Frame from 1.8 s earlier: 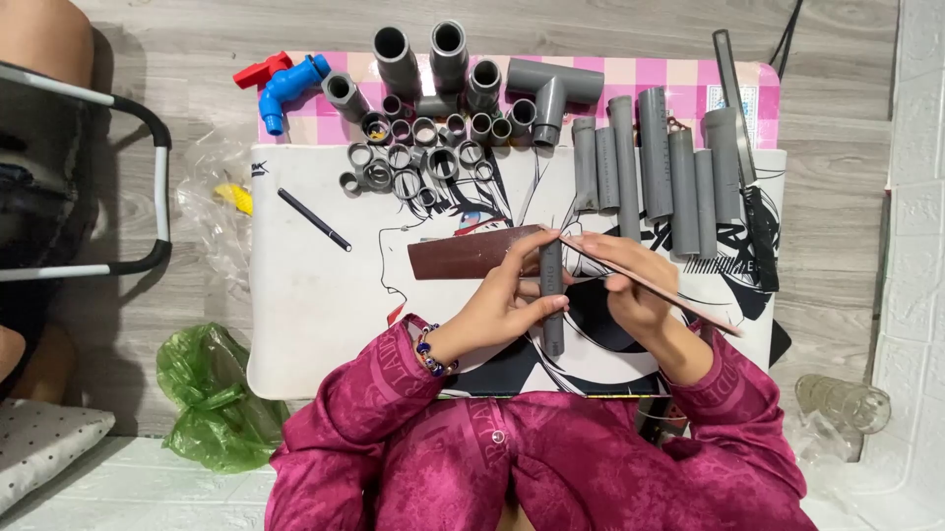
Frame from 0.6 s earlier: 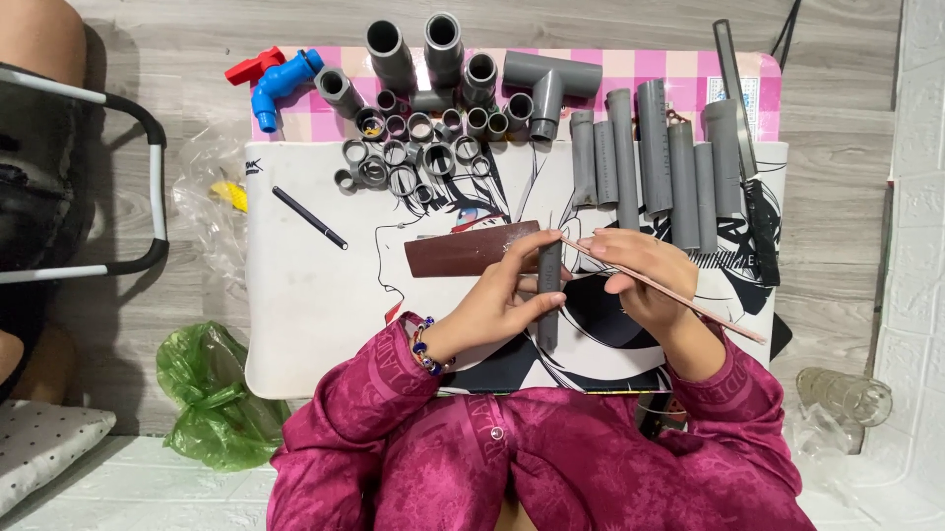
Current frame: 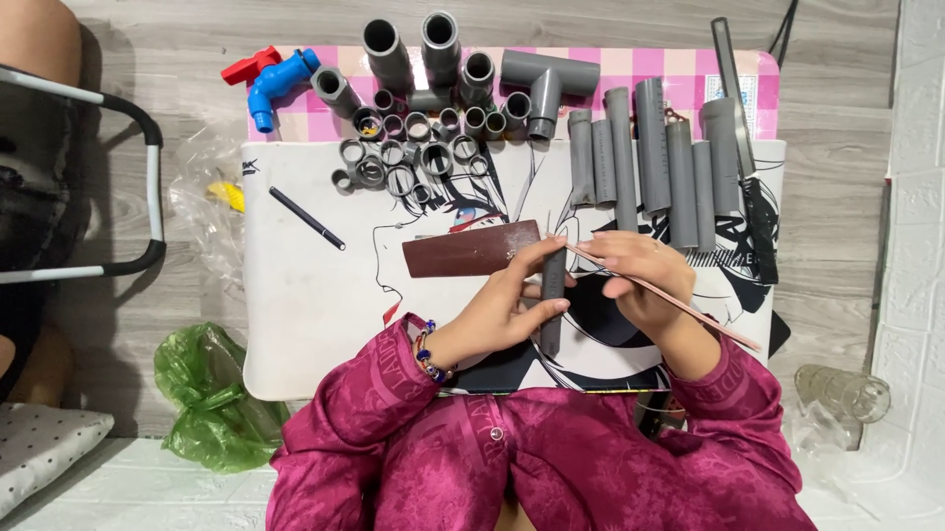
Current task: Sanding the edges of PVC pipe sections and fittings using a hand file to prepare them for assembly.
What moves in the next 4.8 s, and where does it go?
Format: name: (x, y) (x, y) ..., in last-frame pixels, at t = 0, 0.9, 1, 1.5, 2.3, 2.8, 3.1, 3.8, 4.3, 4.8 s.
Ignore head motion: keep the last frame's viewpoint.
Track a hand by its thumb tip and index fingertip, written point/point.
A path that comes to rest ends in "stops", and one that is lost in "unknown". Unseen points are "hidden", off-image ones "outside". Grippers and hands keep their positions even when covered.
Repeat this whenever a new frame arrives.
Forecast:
gray PVC pipe section with tapered end: (552, 298) (540, 299) (530, 296) (526, 289) (525, 280) (540, 305) (540, 310) (528, 282) (508, 253) (485, 277)
long black hand file: (663, 296) (699, 258) (682, 244) (645, 265) (707, 249) (630, 241) (631, 236) (626, 226) (626, 234) (706, 249)
left hand: (563, 298)/(562, 234) (544, 294)/(527, 206) (544, 292)/(534, 220) (541, 276)/(536, 242) (543, 268)/(538, 235) (541, 286)/(567, 259) (541, 296)/(567, 279) (479, 253)/(569, 252) (510, 312)/(553, 236) (535, 290)/(535, 261)
right hand: (607, 294)/(603, 264) (683, 265)/(664, 227) (675, 238)/(648, 213) (599, 247)/(602, 239) (685, 229)/(692, 223) (598, 262)/(582, 247) (613, 250)/(586, 267) (614, 252)/(589, 256) (596, 255)/(580, 254) (702, 240)/(647, 224)

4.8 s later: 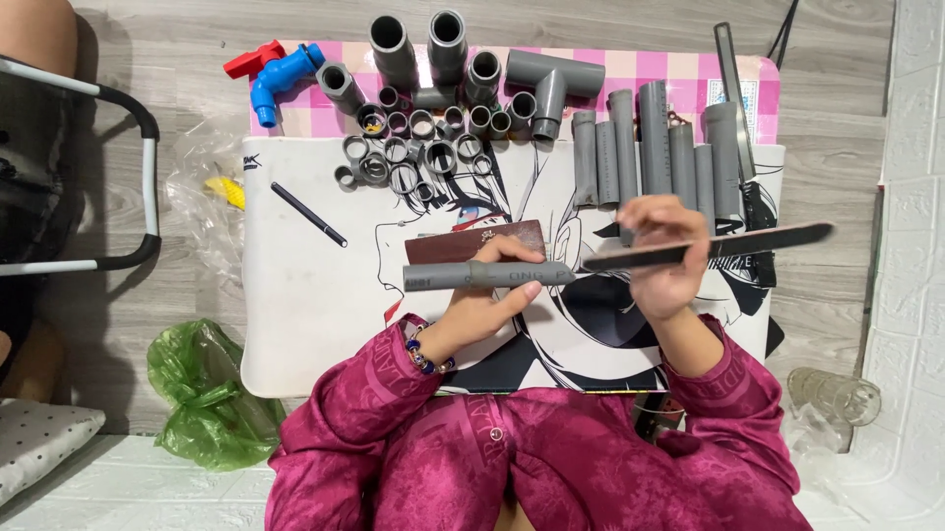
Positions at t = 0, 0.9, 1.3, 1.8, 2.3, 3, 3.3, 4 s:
gray PVC pipe section with tapered end: (487, 274) (483, 270) (443, 225) (469, 233) (475, 244) (475, 231) (496, 212) (521, 231)
long black hand file: (709, 248) (639, 278) (695, 281) (660, 236) (657, 252) (714, 229) (662, 219) (670, 261)
left hand: (537, 288)/(537, 259) (540, 257)/(527, 247) (507, 220)/(487, 209) (522, 251)/(518, 232) (530, 247)/(516, 233) (534, 251)/(512, 219) (522, 246)/(478, 180) (540, 277)/(518, 208)
right hand: (705, 239)/(650, 222) (580, 259)/(578, 250) (643, 267)/(639, 250) (609, 230)/(600, 217) (593, 236)/(583, 227) (666, 212)/(669, 205) (618, 234)/(622, 216) (608, 307)/(606, 292)

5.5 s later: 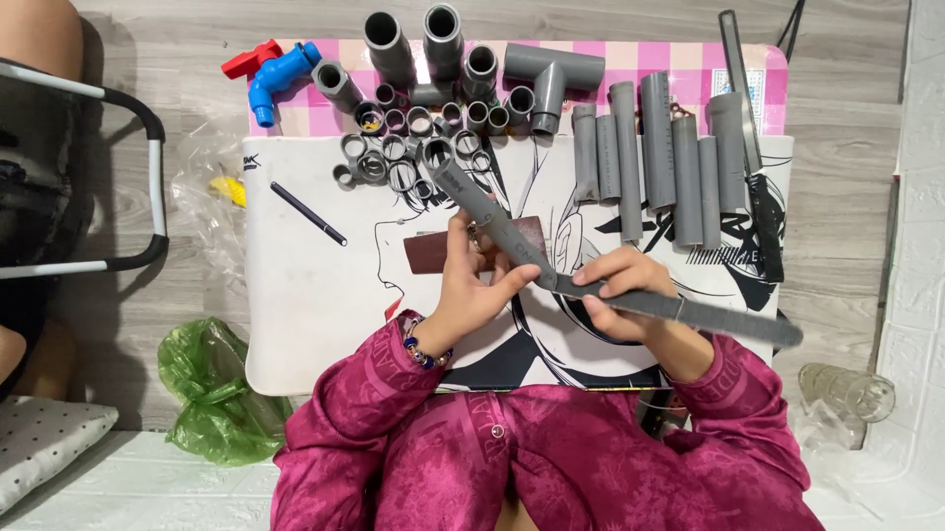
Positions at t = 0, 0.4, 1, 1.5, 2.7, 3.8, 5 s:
gray PVC pipe section with tapered end: (496, 223) (497, 223) (496, 232) (493, 227) (472, 230) (461, 223) (469, 220)
long black hand file: (679, 310) (697, 315) (665, 317) (677, 302) (605, 287) (586, 297) (676, 240)
left hand: (534, 267)/(489, 203) (534, 266)/(489, 201) (539, 269)/(488, 204) (541, 263)/(485, 200) (525, 246)/(446, 206) (512, 234)/(422, 204) (517, 246)/(454, 204)
right hand: (582, 298)/(610, 299) (607, 297)/(631, 298) (577, 284)/(596, 293) (610, 262)/(626, 269) (566, 259)/(556, 222) (562, 278)/(556, 217) (629, 263)/(605, 249)

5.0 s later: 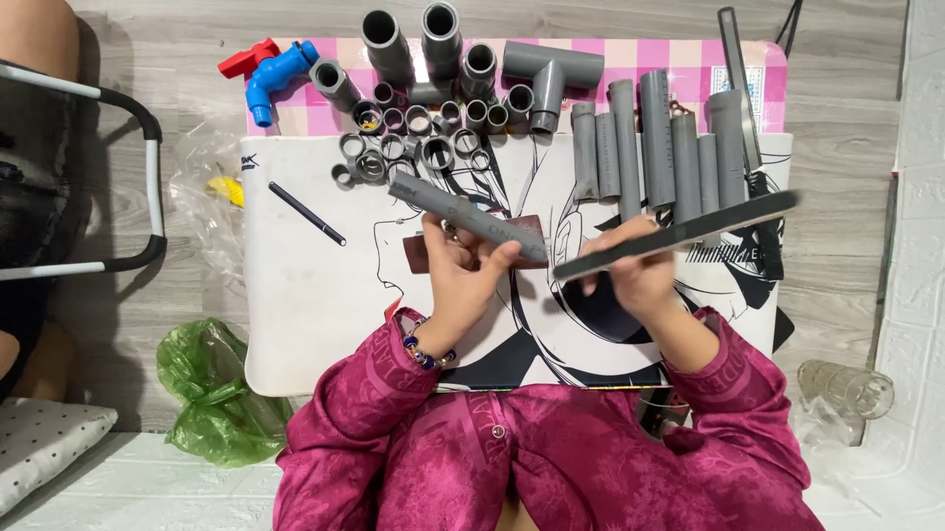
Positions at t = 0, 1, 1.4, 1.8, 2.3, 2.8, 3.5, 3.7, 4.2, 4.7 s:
gray PVC pipe section with tapered end: (468, 217) (476, 231) (474, 242) (482, 247) (469, 203) (484, 209) (484, 204) (495, 208) (507, 218) (514, 216)
long black hand file: (676, 236) (607, 342) (613, 341) (597, 321) (638, 252) (659, 251) (645, 237) (647, 234) (655, 227) (697, 212)
left hand: (516, 243)/(453, 200) (528, 257)/(458, 216) (531, 251)/(464, 230) (547, 259)/(490, 243) (515, 231)/(458, 180) (524, 242)/(478, 179) (516, 237)/(480, 187) (526, 241)/(493, 187) (536, 251)/(509, 192) (537, 252)/(512, 188)
right hand: (629, 260)/(605, 245) (547, 300)/(560, 288) (562, 297)/(573, 288) (551, 282)/(558, 273) (579, 234)/(584, 228) (600, 239)/(605, 238) (586, 233)/(579, 233) (598, 236)/(596, 245) (616, 224)/(604, 242) (717, 193)/(675, 209)

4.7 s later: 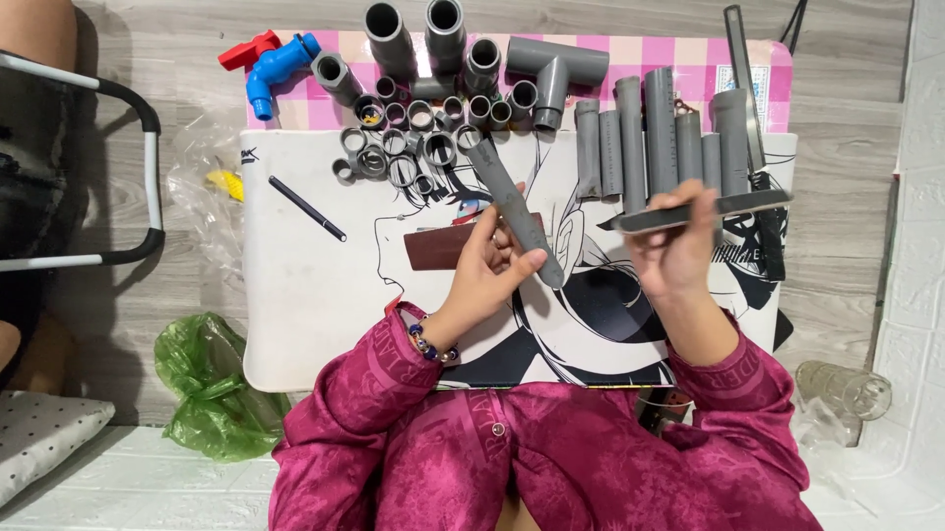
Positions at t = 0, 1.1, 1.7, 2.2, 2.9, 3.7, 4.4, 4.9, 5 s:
gray PVC pipe section with tapered end: (517, 214) (521, 220) (486, 221) (488, 246) (482, 247) (491, 235) (504, 236) (497, 227) (493, 226)
long black hand file: (701, 211) (624, 238) (673, 247) (656, 266) (673, 257) (602, 294) (596, 292) (598, 307) (604, 307)
left hand: (540, 250)/(515, 186) (539, 260)/(528, 186) (524, 259)/(491, 201) (538, 268)/(501, 238) (534, 258)/(496, 239) (534, 260)/(506, 226) (545, 272)/(524, 233) (536, 258)/(515, 224) (533, 254)/(515, 222)
right hand: (722, 192)/(679, 208) (588, 282)/(579, 282) (628, 290)/(619, 277) (584, 296)/(585, 288) (595, 278)/(590, 273) (559, 295)/(570, 268) (551, 306)/(564, 271) (567, 300)/(553, 293) (568, 288)/(566, 293)

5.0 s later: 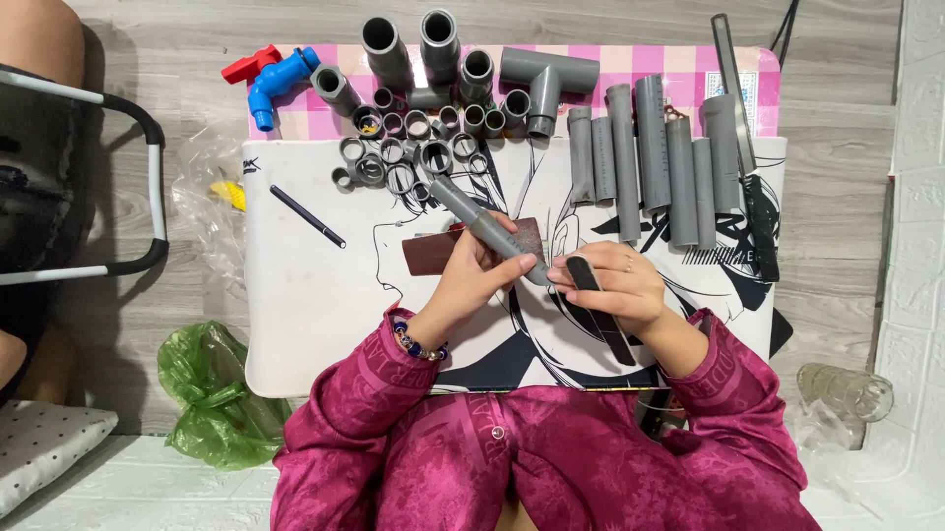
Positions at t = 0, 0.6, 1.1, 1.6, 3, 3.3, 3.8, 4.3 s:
gray PVC pipe section with tapered end: (490, 232) (505, 237) (499, 244) (485, 247) (507, 271) (590, 305) (542, 303) (544, 304)
long black hand file: (600, 310) (593, 315) (599, 315) (661, 246) (630, 271) (656, 265) (605, 286) (598, 289)
left hand: (530, 259)/(512, 228) (534, 255)/(524, 234) (535, 260)/(525, 244) (527, 258)/(508, 235) (553, 273)/(540, 240) (555, 285)/(575, 238) (557, 284)/(565, 256) (558, 284)/(565, 256)
right hand: (564, 291)/(562, 297) (566, 288)/(568, 307) (569, 292)/(573, 306) (610, 231)/(585, 208) (579, 238)/(605, 224) (603, 231)/(629, 226) (549, 264)/(582, 261) (550, 259)/(583, 259)

